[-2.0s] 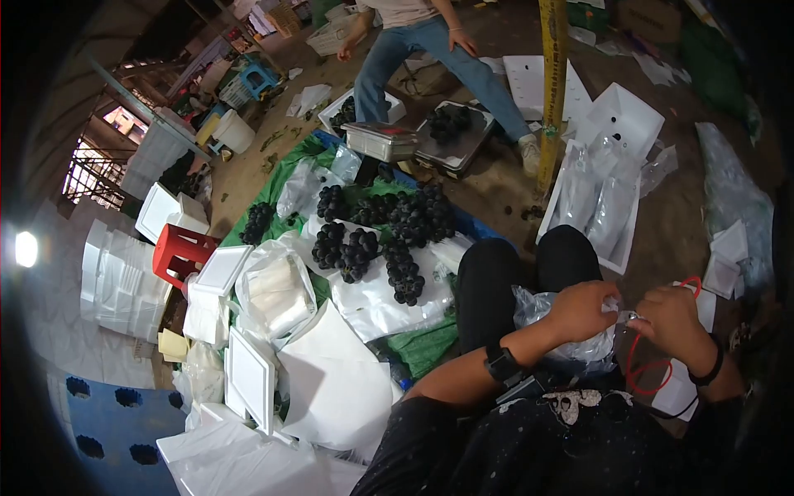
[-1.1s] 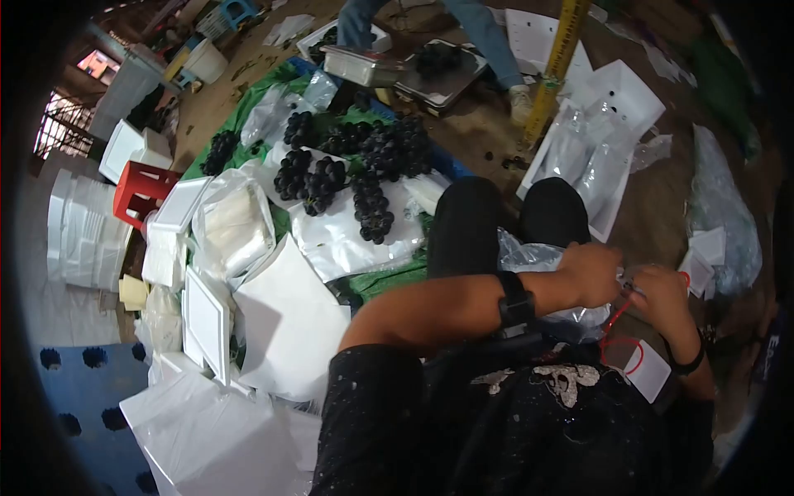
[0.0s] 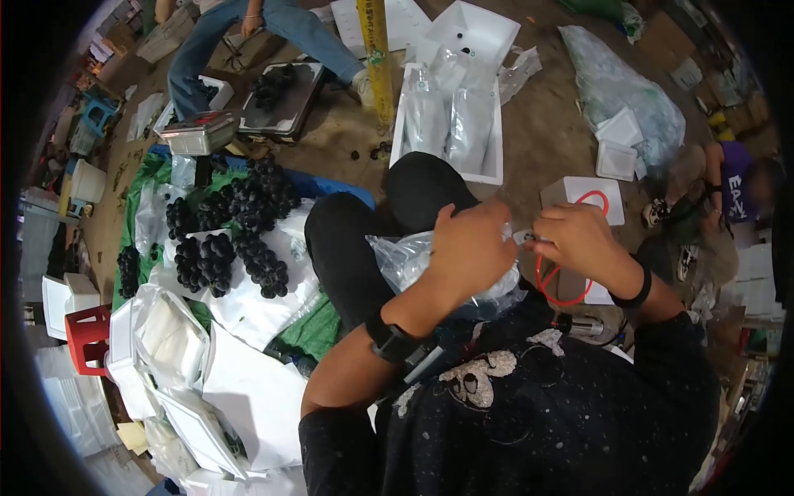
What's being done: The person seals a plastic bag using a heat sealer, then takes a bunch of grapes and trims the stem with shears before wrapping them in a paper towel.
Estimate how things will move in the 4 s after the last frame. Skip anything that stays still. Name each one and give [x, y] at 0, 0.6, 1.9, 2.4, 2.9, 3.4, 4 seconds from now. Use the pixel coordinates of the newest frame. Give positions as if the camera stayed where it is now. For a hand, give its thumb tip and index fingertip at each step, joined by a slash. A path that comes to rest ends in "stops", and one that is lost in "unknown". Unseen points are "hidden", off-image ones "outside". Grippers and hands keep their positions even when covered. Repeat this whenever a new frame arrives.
clear plastic bag with paper-wrapped contents: [447, 270] [451, 262] [428, 238] [450, 275] [463, 283] [467, 284] [460, 286]
red air hose: [564, 275] [567, 272] [598, 280] [598, 280] [607, 261] [644, 258] [631, 274]
white tapered plastic nozzle: [526, 237] [525, 227] [490, 266] [547, 225] [497, 214] [493, 218] [489, 215]
left hand: [508, 242]/[500, 218] [318, 282]/[276, 238] [434, 292]/[358, 164] [433, 283]/[434, 240] [455, 269]/[458, 207] [466, 253]/[457, 219] [452, 241]/[450, 220]
right hand: [533, 250]/[549, 238] [529, 240]/[546, 229] [451, 295]/[480, 177] [534, 230]/[527, 204] [534, 225]/[515, 201] [525, 219]/[539, 202] [540, 213]/[538, 204]

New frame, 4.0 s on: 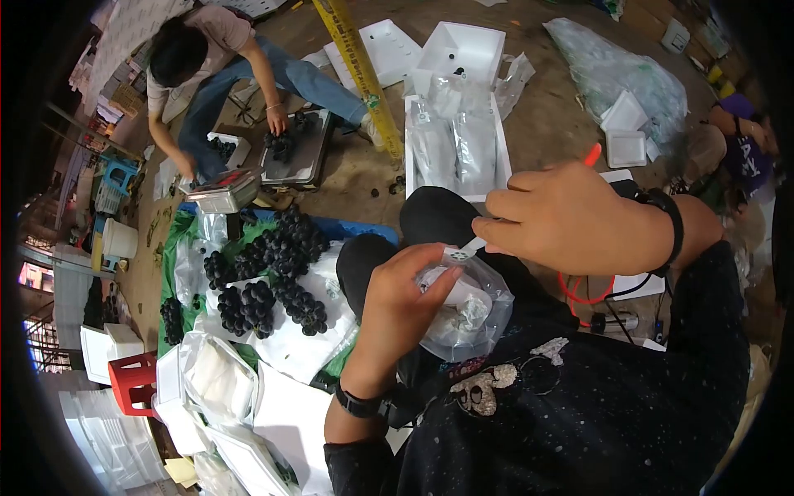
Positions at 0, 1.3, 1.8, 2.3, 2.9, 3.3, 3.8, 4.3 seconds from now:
clear plastic bag with paper-wrapped contents: [463, 309] [462, 311] [460, 311] [462, 295] [469, 298] [475, 301] [477, 308] [494, 310]
red air hose: [583, 288] [576, 304] [571, 307] [580, 295] [605, 258] [611, 262] [585, 284] [646, 198]
white tapered plastic nozzle: [473, 247] [463, 256] [458, 262] [461, 257] [507, 218] [504, 236] [496, 247] hidden
left hand: [451, 271]/[447, 253] [452, 258]/[447, 251] [449, 260]/[444, 253] [455, 275]/[446, 243] [467, 261]/[462, 244] [477, 261]/[473, 251] [490, 259]/[486, 244] [479, 252]/[481, 245]
right hand: [520, 236]/[515, 229] [500, 254]/[499, 247] [496, 259]/[491, 250] [501, 249]/[497, 239] [531, 217]/[535, 207] [527, 235]/[536, 223] [522, 247]/[521, 235] [514, 260]/[527, 244]

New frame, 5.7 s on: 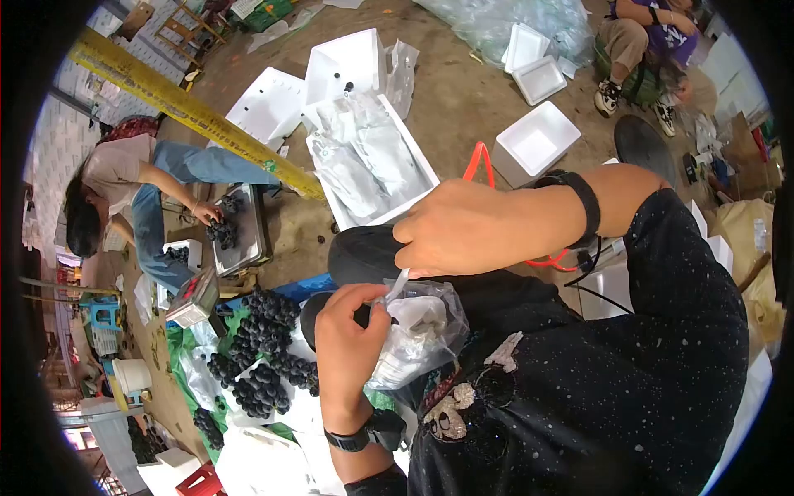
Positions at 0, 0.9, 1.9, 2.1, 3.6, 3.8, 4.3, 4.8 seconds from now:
red air hose: [481, 161] [467, 142] [459, 144] [459, 145] [461, 136] [460, 144] [466, 164] [465, 167]
left hand: [379, 308]/[381, 294] [383, 302]/[378, 270] [403, 310]/[382, 266] [396, 298]/[386, 274] [387, 277]/[383, 277] stops
right hand: [424, 279]/[435, 257] [418, 262]/[429, 242] [417, 267]/[420, 248] [422, 266]/[424, 246] [422, 259]/[423, 250] [420, 259]/[422, 253] [409, 275]/[407, 264] [407, 284]/[404, 266]

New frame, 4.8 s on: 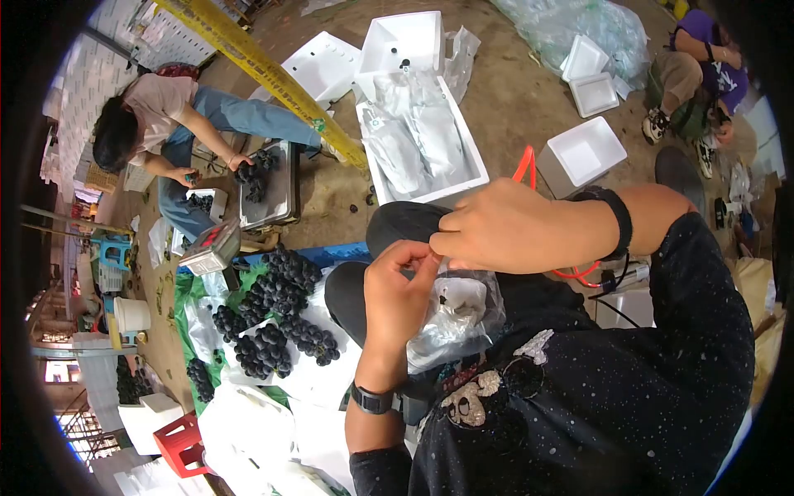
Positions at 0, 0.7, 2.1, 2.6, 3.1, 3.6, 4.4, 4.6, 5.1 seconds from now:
clear plastic bag with paper-wrapped contents: [454, 315] [452, 317] [416, 353] [440, 301] [456, 286] [588, 149] hidden hidden hidden
red air hose: [527, 161] [531, 161] [574, 232] stops
white tapered plastic nozzle: hidden hidden [411, 343] [402, 246] [466, 258] [619, 102] [540, 131] hidden hidden
left hand: [436, 255]/[431, 254] [435, 258]/[432, 257] [405, 395]/[338, 311] [382, 283]/[377, 248] [442, 333]/[422, 294] [498, 188]/[503, 183] [376, 401]/[377, 400] [367, 420]/[362, 429] [364, 426]/[369, 429]
right hand: [461, 265]/[462, 246] [460, 267]/[462, 248] [408, 367]/[374, 321] [407, 272]/[400, 248] [472, 275]/[457, 238] [606, 103]/[613, 111] [540, 142]/[539, 146] [470, 198]/[464, 200] [469, 214]/[465, 209]

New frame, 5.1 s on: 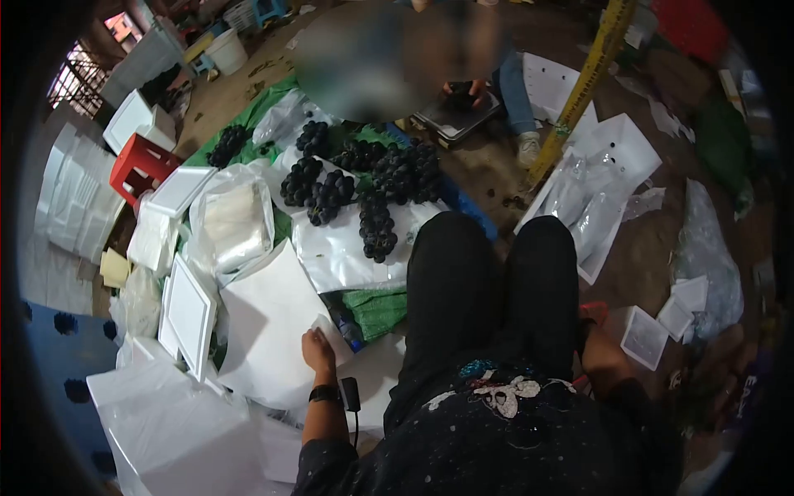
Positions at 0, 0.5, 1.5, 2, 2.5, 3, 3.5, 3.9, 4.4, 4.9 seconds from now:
white paper towel sheet: [275, 325] [444, 226] [490, 101] [465, 88] [465, 93] stops
left hand: [319, 329]/[318, 335] [447, 299]/[464, 290] [394, 118]/[409, 123] [387, 90]/[391, 98] [386, 95]/[391, 101] stops
right hand: [569, 288]/[567, 283] [545, 235]/[552, 168] [553, 111]/[549, 113] [527, 110]/[525, 108] [525, 114]/[523, 114] [524, 117]/[521, 120] stops

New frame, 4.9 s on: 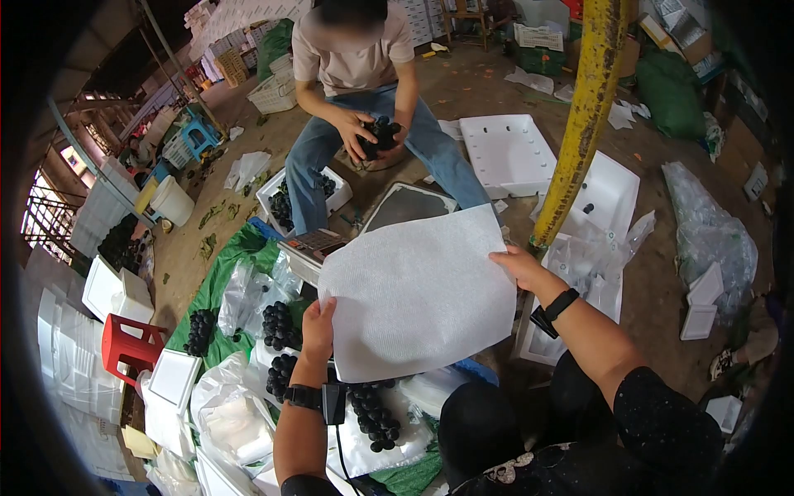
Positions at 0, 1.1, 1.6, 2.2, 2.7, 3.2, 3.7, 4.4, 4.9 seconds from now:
white paper towel sheet: [417, 293] [440, 310] [443, 312] [458, 330] [469, 397] [525, 469] [523, 477] [516, 482] [507, 470]
bunch of dark grapes: [377, 136] [377, 136] [377, 136] [449, 280] [452, 350] [528, 467] [526, 473] [520, 482] [504, 490]
left hand: [332, 298]/[341, 300] [350, 288]/[373, 282] [350, 298]/[376, 285] [352, 312]/[368, 292] [388, 383]/[404, 359] [475, 490]/[487, 473] outside/[456, 481] outside/[468, 486] outside/[439, 480]
right hand: [489, 254]/[484, 253] [487, 227]/[481, 234] [490, 230]/[480, 235] [508, 238]/[490, 239] [506, 314]/[482, 305] [578, 411]/[567, 400] [589, 422]/[577, 413] [576, 444]/[584, 424] [510, 483]/[502, 480]

